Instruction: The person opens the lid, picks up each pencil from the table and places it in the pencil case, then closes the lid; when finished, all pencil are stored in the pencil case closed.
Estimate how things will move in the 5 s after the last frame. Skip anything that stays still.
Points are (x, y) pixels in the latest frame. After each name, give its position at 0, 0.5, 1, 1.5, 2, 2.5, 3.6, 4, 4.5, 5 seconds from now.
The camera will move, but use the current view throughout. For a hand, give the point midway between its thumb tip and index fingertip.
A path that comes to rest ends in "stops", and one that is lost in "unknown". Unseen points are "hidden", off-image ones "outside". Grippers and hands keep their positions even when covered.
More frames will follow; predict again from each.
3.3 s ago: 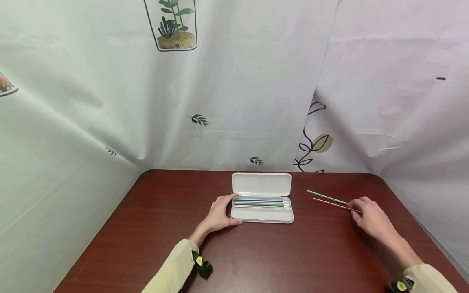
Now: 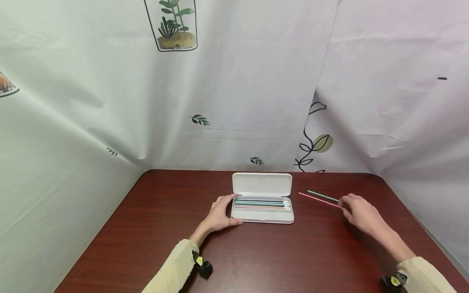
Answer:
red pencil: (327, 202) (312, 201) (296, 200) (276, 201) (265, 202) (261, 205) stops
right hand: (342, 212) (327, 209) (310, 206) (290, 205) (276, 205) (271, 206) (320, 199) (347, 209) (357, 210) (358, 210)

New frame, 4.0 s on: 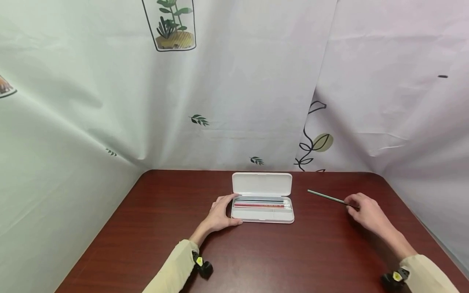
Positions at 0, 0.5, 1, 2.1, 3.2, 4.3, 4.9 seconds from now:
green pencil: (337, 200) (337, 200) (337, 200) (338, 201) (322, 202) (287, 199) (270, 199)
right hand: (347, 208) (358, 209) (358, 209) (357, 210) (342, 210) (305, 204) (291, 203)

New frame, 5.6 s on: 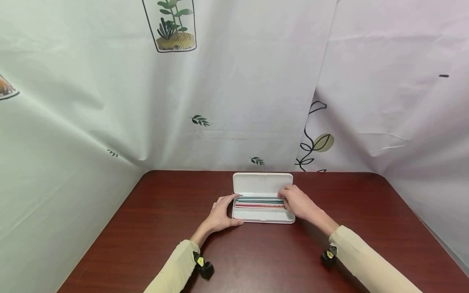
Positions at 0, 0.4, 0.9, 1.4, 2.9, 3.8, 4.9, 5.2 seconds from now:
white pencil case lid: (263, 184) (263, 184) (263, 184) (263, 184) (263, 186) (263, 190) (263, 195) (263, 199)
right hand: (282, 202) (279, 202) (288, 194) (296, 179) (285, 177) (287, 188) (288, 197) (288, 203)

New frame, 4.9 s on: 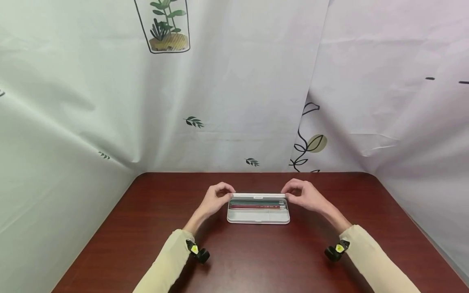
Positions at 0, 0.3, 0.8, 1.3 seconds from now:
left hand: (229, 196) (230, 204) (230, 214) unknown
right hand: (282, 197) (283, 203) (283, 213) unknown

